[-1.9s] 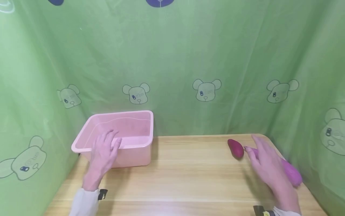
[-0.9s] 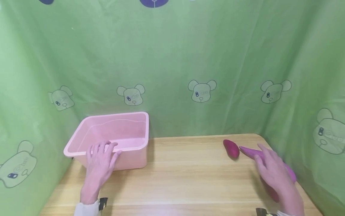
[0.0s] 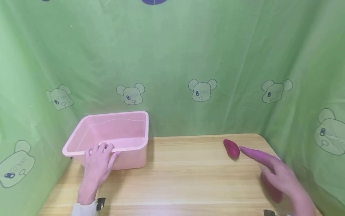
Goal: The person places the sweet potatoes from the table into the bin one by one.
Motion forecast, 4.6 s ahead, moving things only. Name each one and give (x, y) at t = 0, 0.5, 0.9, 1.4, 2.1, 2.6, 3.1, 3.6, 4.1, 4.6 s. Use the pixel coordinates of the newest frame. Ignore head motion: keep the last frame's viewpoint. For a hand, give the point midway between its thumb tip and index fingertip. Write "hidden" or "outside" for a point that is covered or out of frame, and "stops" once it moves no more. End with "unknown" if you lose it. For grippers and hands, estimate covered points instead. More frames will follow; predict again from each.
large purple sweet potato: (272, 187) (272, 187) (272, 187) (271, 187) (270, 186) (271, 186) (270, 185) (268, 180) (266, 174) (265, 168)
right hand: (262, 157) (268, 164) (271, 171) (270, 173) (269, 174) (270, 173) (269, 171) (268, 168) (266, 163) (265, 160)

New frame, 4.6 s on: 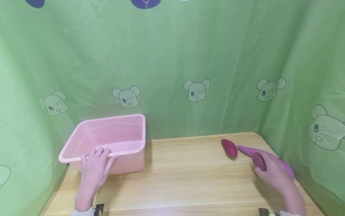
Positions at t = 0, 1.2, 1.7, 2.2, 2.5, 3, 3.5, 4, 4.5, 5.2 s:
large purple sweet potato: (262, 166) (257, 159) (253, 157) (249, 156) (247, 155) (242, 152) (234, 146) (231, 145) (227, 143) (227, 142)
right hand: (262, 158) (258, 153) (255, 150) (252, 150) (249, 149) (245, 146) (237, 140) (233, 138) (230, 137) (230, 136)

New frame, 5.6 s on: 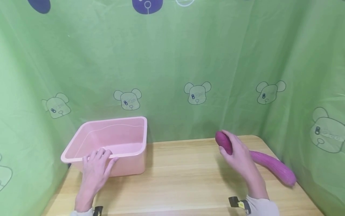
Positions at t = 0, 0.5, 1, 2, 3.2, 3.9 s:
large purple sweet potato: (225, 144) (222, 143) (218, 143) (209, 140) (201, 137) (195, 137)
right hand: (229, 138) (225, 137) (222, 137) (212, 135) (205, 132) (199, 132)

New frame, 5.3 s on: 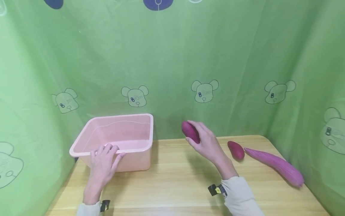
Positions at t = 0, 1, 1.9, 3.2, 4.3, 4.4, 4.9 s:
large purple sweet potato: (192, 133) (183, 132) (175, 131) (159, 130) (148, 129) stops
right hand: (195, 129) (187, 128) (179, 127) (164, 127) (153, 127) stops

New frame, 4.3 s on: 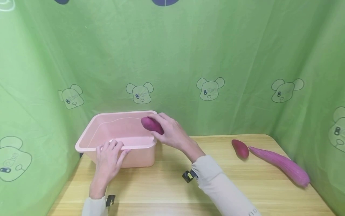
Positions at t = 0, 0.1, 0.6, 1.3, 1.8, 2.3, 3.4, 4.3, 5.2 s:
large purple sweet potato: (153, 126) (153, 126) (150, 126) (145, 126) (141, 127) (138, 128) (134, 133) (136, 138) hidden
right hand: (158, 124) (159, 123) (156, 124) (151, 124) (148, 126) (145, 127) (142, 133) (144, 138) (144, 134)

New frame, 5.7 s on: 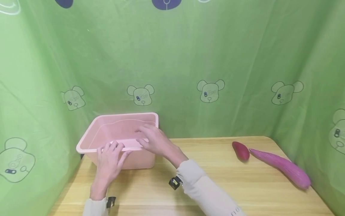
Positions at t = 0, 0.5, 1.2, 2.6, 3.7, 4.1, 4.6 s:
right hand: (145, 135) (150, 134) (161, 135) (180, 137) (193, 133) (198, 132) (202, 131)

